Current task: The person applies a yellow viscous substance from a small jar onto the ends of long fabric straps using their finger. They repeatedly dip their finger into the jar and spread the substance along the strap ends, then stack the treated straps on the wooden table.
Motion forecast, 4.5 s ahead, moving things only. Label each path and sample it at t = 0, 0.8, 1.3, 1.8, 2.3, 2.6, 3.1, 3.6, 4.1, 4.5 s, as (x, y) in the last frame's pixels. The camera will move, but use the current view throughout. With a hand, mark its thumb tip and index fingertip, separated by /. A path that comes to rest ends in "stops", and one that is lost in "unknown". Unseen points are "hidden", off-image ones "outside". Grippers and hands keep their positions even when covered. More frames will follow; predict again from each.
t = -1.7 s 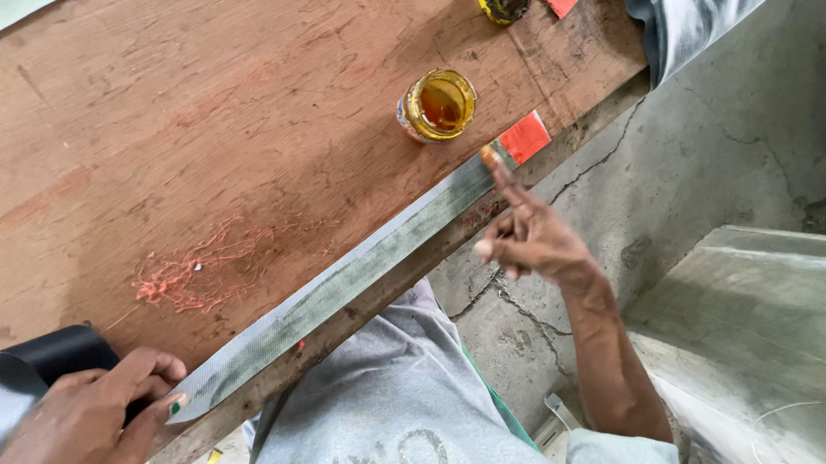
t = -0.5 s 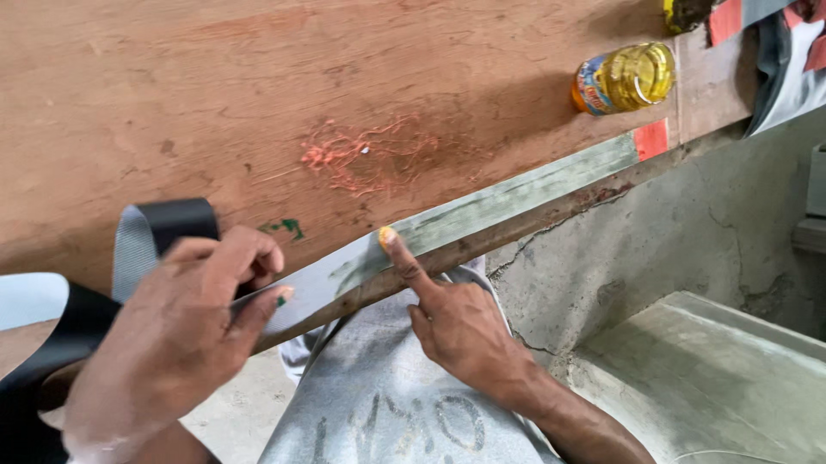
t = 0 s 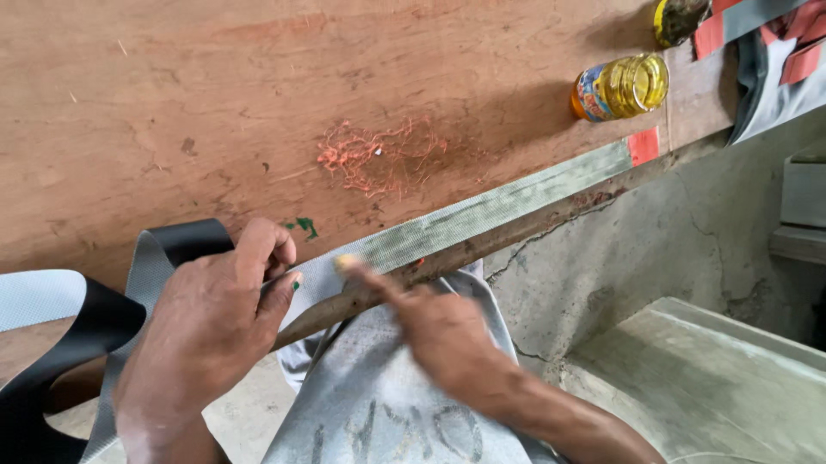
long grey fabric strap with red ends: (374, 254) (409, 236) (475, 242) (674, 396) (720, 280) (678, 192) (593, 162) (569, 184) (561, 183) (551, 188)
left hand: (299, 277)/(286, 247) (258, 288)/(261, 249) (344, 326)/(344, 312) (403, 440)/(414, 394) (497, 377)/(524, 324) (578, 277)/(613, 234) (548, 218)/(571, 187) (494, 228)/(521, 201) (486, 220)/(509, 196) (473, 231)/(492, 202)
right hand: (426, 314)/(402, 266) (516, 268)/(500, 200) (592, 302)/(584, 286) outside/(822, 406) outside outside (670, 158)/(668, 119) (648, 202)/(676, 153) (655, 197)/(681, 153) (658, 196)/(681, 151)

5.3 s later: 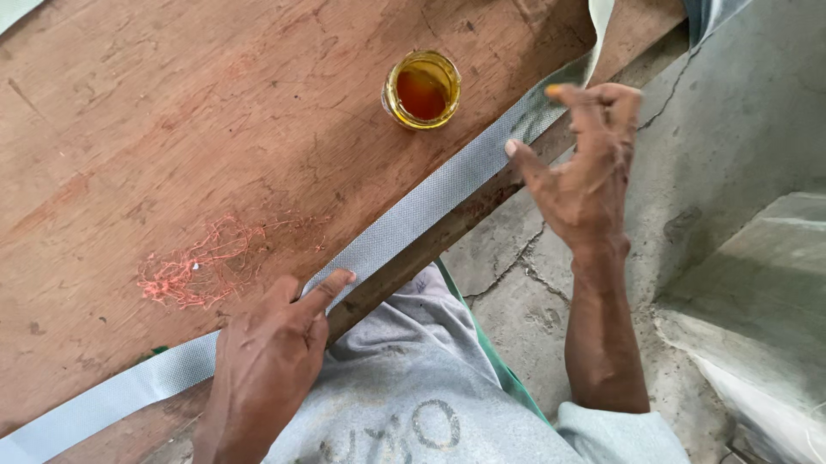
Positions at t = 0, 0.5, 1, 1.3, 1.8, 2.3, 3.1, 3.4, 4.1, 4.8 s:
long grey fabric strap with red ends: (407, 219) (396, 232) (382, 237) (382, 240) (382, 231) (393, 231) (365, 250) (351, 259) (299, 291) (395, 227)
left hand: (319, 323)/(348, 267) (301, 323)/(342, 276) (292, 320)/(337, 279) (293, 323)/(336, 282) (305, 338)/(327, 274) (306, 343)/(314, 282) (280, 351)/(298, 286) (261, 359)/(276, 300) (204, 352)/(194, 306) (255, 322)/(243, 299)
right hand: (512, 144)/(566, 98) (509, 206)/(531, 111) (419, 168)/(405, 109) (447, 173)/(420, 114) (562, 245)/(657, 150) (516, 235)/(535, 140) (414, 309)/(406, 230) (392, 336)/(356, 268) (345, 385)/(277, 351) (526, 204)/(533, 136)

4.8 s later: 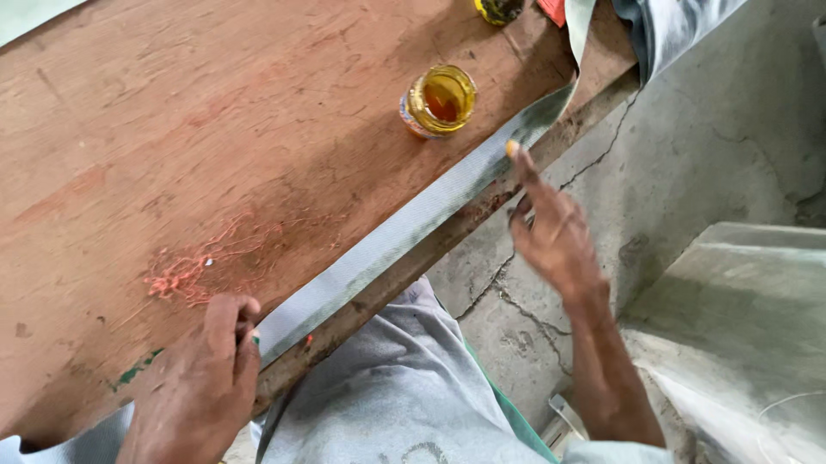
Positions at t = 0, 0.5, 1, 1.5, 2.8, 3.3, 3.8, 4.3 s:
right hand: (510, 217)/(514, 157) (548, 185)/(526, 125) (531, 194)/(532, 127) (554, 200)/(545, 141) (571, 187)/(539, 139) (485, 194)/(475, 118) (446, 159)/(435, 117) (472, 173)/(444, 112)

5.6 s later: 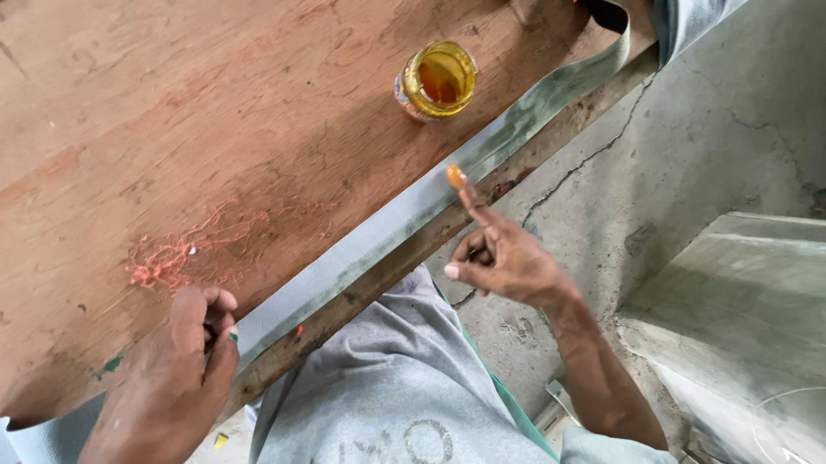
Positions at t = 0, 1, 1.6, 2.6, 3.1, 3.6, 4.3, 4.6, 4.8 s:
long grey fabric strap with red ends: (394, 226) (336, 262) (381, 225) (408, 209) (407, 203) (407, 209) (395, 226) (392, 222) (392, 218)
left hand: (234, 332)/(218, 305) (210, 318)/(211, 303) (227, 321)/(222, 299) (229, 306)/(217, 293) (226, 306)/(219, 286) (231, 301)/(216, 289) (226, 311)/(216, 289) (223, 302)/(214, 288) (224, 299)/(215, 288)
right hand: (448, 270)/(465, 166) (321, 386)/(258, 335) (402, 304)/(389, 268) (558, 172)/(548, 87) (562, 158)/(585, 69) (561, 162)/(607, 73) (449, 146)/(441, 65) (480, 154)/(455, 86) (484, 156)/(463, 98)

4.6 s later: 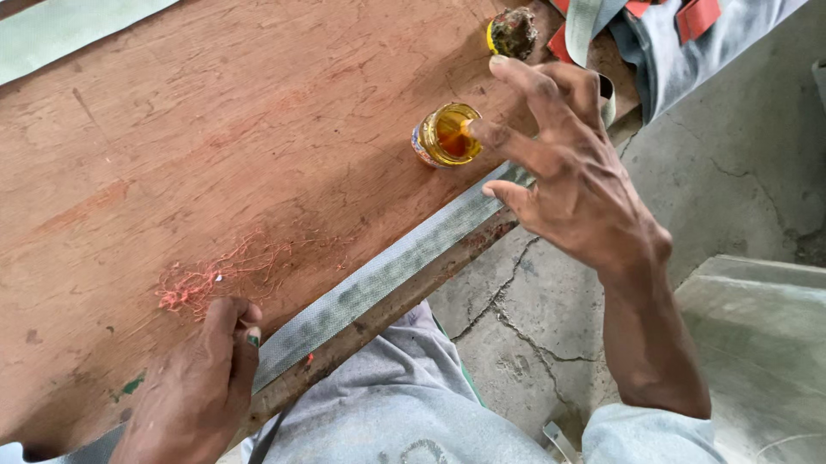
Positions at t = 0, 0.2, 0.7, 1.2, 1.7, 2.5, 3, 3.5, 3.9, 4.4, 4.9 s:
long grey fabric strap with red ends: (407, 255) (406, 252) (418, 245) (412, 253) (405, 257) (364, 286) (357, 295) (355, 294) (391, 265) (410, 249) (418, 268)
left hand: (256, 329)/(247, 317) (257, 327)/(247, 317) (235, 357)/(228, 329) (234, 364)/(225, 337) (244, 353)/(233, 338) (227, 365)/(219, 352) (232, 382)/(212, 357) (227, 380)/(205, 358) (212, 389)/(192, 356) (183, 410)/(180, 372) (283, 454)/(274, 450)
right hand: (486, 197)/(466, 143) (489, 199)/(473, 153) (537, 236)/(553, 148) (503, 248)/(513, 164) (432, 310)/(442, 217) (385, 371)/(345, 312) (392, 363)/(336, 319) (408, 374)/(337, 329) (445, 315)/(391, 260) (552, 209)/(585, 147) (524, 322)/(435, 278)

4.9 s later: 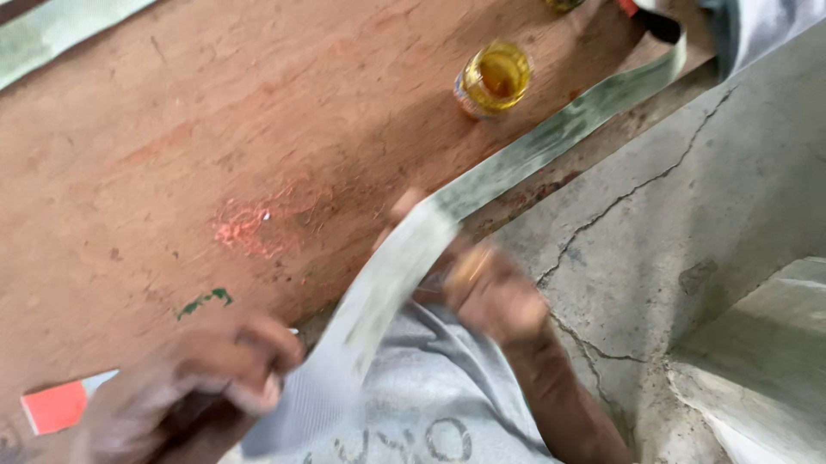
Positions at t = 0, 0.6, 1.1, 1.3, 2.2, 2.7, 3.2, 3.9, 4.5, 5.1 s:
long grey fabric strap with red ends: (423, 232) (556, 122) (529, 145) (532, 156) (524, 166) (534, 169) (537, 167) (542, 156) (523, 179) (488, 188)
left hand: (278, 394)/(267, 386) (412, 268)/(421, 233) (389, 241)/(390, 214) (377, 259)/(380, 230) (374, 264)/(379, 243) (377, 273)/(374, 254) (372, 272)/(370, 251) (367, 270)/(366, 246) (375, 272)/(373, 251) (362, 271)/(366, 250)
right hand: (530, 297)/(443, 246) (790, 23)/outside (608, 153)/(583, 109) (598, 184)/(582, 133) (591, 197)/(590, 142) (612, 165)/(628, 125) (584, 183)/(594, 134) (577, 201)/(599, 150) (545, 192)/(559, 114) (507, 153)/(496, 99)

